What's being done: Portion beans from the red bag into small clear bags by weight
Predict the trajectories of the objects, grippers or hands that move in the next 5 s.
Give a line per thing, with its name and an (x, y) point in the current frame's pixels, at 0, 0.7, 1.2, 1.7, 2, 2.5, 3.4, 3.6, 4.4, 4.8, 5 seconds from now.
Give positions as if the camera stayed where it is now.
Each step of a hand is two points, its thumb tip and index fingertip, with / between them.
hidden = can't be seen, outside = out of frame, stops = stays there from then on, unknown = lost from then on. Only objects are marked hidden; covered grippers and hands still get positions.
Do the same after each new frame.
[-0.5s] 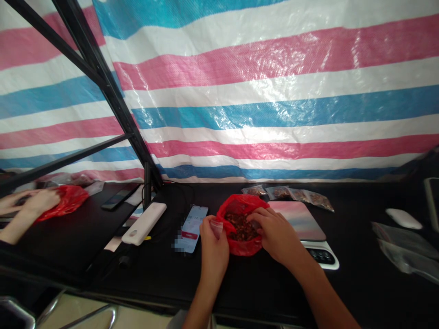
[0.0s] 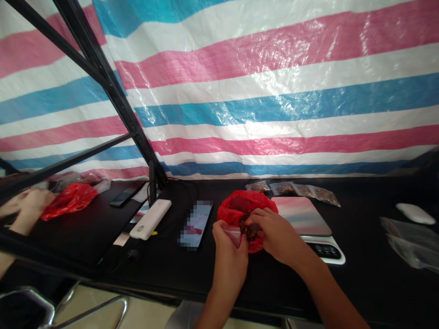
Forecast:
small clear zip bag: (233, 237) (216, 227) (219, 222) (226, 224) (232, 231) (229, 229) (231, 229) (232, 229) (231, 234) (223, 228) (218, 225)
small clear scoop cup: (249, 229) (240, 224) (248, 218) (240, 212) (238, 225) (237, 223) (234, 224) (234, 223) (247, 210) (242, 224) (242, 225)
left hand: (241, 233)/(229, 223) (228, 225)/(219, 217) (230, 216)/(223, 212) (232, 223)/(225, 211) (235, 230)/(234, 213) (242, 229)/(233, 214) (239, 227)/(233, 208) (237, 229)/(230, 206) (237, 229)/(224, 213) (231, 232)/(222, 210) (229, 230)/(219, 210)
right hand: (266, 234)/(246, 228) (248, 227)/(237, 217) (249, 218)/(244, 209) (243, 218)/(239, 205) (237, 233)/(228, 219) (237, 229)/(235, 216) (237, 222)/(227, 218) (238, 222)/(224, 213) (257, 215)/(244, 206) (258, 229)/(238, 219) (252, 231)/(239, 223)

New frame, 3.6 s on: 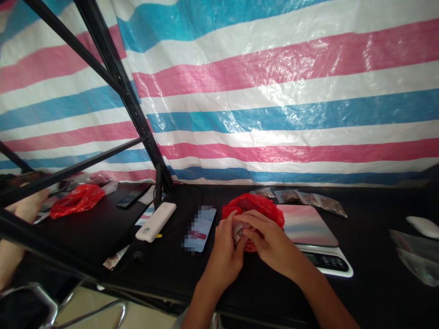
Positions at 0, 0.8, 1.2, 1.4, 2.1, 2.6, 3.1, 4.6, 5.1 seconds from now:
red plastic bag of beans: (252, 212) (252, 212) (252, 212) (252, 212) (254, 221) (252, 223) (247, 223) stops
small clear zip bag: (237, 235) (236, 240) (228, 234) (224, 231) (221, 230) (221, 230) (226, 230) (229, 229) (224, 224)
small clear scoop cup: (240, 229) (252, 216) (247, 231) (247, 232) (248, 232) (246, 235) (246, 218) (251, 219) (242, 219)
left hand: (242, 235)/(236, 212) (242, 236)/(229, 219) (237, 238)/(227, 215) (234, 236)/(225, 215) (232, 232)/(223, 216) (231, 226)/(224, 216) (233, 224)/(225, 212) (236, 225)/(224, 206) (235, 222)/(220, 204)
right hand: (244, 228)/(230, 218) (262, 222)/(249, 212) (263, 236)/(243, 225) (257, 238)/(244, 229) (260, 238)/(243, 231) (258, 241)/(240, 234) (252, 223)/(243, 211) (256, 221)/(250, 212) (248, 219)/(239, 211)

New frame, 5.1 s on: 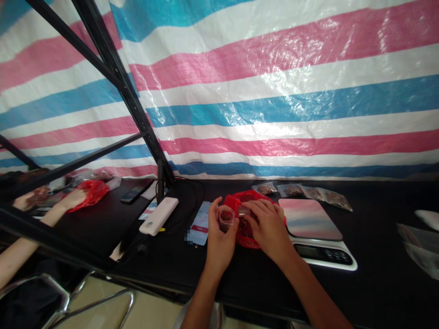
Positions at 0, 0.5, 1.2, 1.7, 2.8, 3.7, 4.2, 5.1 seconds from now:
small clear zip bag: (226, 218) (227, 223) (224, 223) hidden hidden (231, 219) (233, 223) (213, 220)
small clear scoop cup: (244, 213) (251, 209) (250, 222) (257, 217) (254, 223) (240, 217) (236, 221) (250, 217)
left hand: (236, 216)/(221, 198) (239, 222)/(224, 204) (238, 217)/(236, 215) (238, 221)/(239, 213) (235, 211)/(224, 204) (238, 220)/(226, 201) (243, 221)/(229, 200) (225, 210)/(207, 201)
right hand: (250, 213)/(240, 205) (260, 212)/(248, 201) (257, 225)/(246, 217) (261, 219)/(253, 210) (254, 225)/(247, 217) (245, 222)/(236, 214) (247, 221)/(227, 215) (255, 219)/(245, 211)

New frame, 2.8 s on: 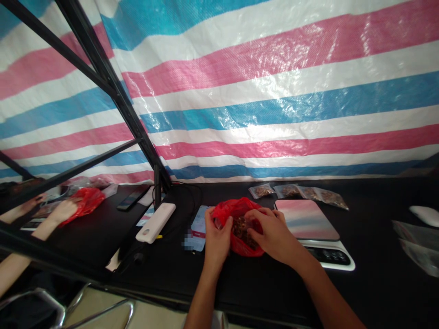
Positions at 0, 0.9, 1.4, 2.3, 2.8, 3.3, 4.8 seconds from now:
small clear zip bag: hidden (228, 223) (230, 227) (210, 226) (222, 226) (230, 223) (230, 226)
small clear scoop cup: (252, 226) (237, 220) (232, 225) (247, 220) hidden hidden hidden
left hand: (232, 214)/(220, 208) (235, 224)/(223, 204) (239, 224)/(225, 204) (222, 215)/(202, 206) (230, 224)/(216, 209) (241, 224)/(219, 204) (231, 234)/(228, 212)
right hand: (252, 228)/(244, 220) (241, 226)/(232, 218) (243, 225)/(224, 219) (252, 222)/(242, 215) (231, 236)/(230, 237) (238, 220)/(235, 222) (245, 217)/(233, 218)

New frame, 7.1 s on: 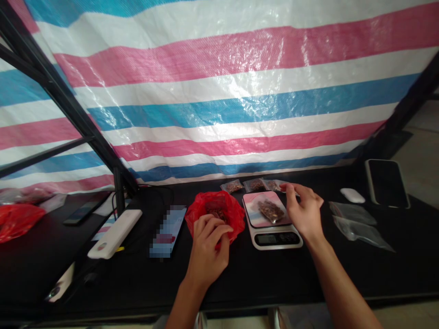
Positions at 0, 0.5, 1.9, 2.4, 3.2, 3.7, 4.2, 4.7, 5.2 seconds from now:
small clear zip bag: (270, 211) (268, 211) (242, 210) (244, 209) (236, 211) (269, 206) stops
left hand: (223, 230)/(234, 231) (220, 226)/(230, 228) (203, 221)/(213, 225) (204, 220)/(215, 225) (201, 221)/(211, 225) (200, 222)/(209, 227) (212, 228)/(222, 232) (237, 248)/(250, 248) (236, 241)/(249, 245)
right hand: (288, 186)/(280, 188) (271, 194)/(268, 191) (239, 210)/(233, 201) (242, 209)/(236, 202) (235, 212)/(228, 205) (265, 203)/(263, 195) (296, 189)/(289, 187) (296, 190)/(289, 187) (264, 204)/(261, 194)

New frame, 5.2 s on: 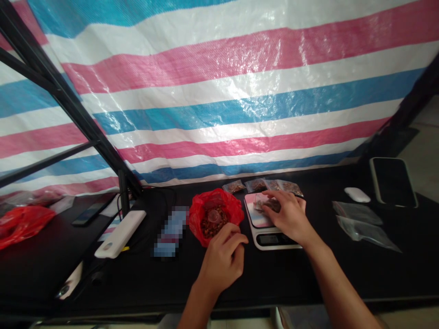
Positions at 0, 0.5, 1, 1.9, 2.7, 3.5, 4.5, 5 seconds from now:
small clear zip bag: (268, 206) (218, 219) (222, 224) (225, 227) (235, 233) (303, 190) stops
small clear zip bag: (357, 212) (357, 212) (357, 212) (357, 212) (357, 212) (357, 212) (222, 225) (199, 227)
left hand: (237, 241)/(250, 244) (212, 215)/(214, 207) (211, 215)/(216, 210) (221, 216)/(223, 216) (227, 225)/(231, 231) (220, 232)/(223, 232) (228, 225)/(219, 209) (200, 228)/(196, 216)
right hand: (265, 204)/(262, 194) (226, 218)/(224, 205) (227, 212)/(228, 216) (223, 216)/(222, 218) (236, 221)/(237, 224) (303, 190)/(300, 184) (233, 218)/(216, 213) (217, 210)/(211, 207)

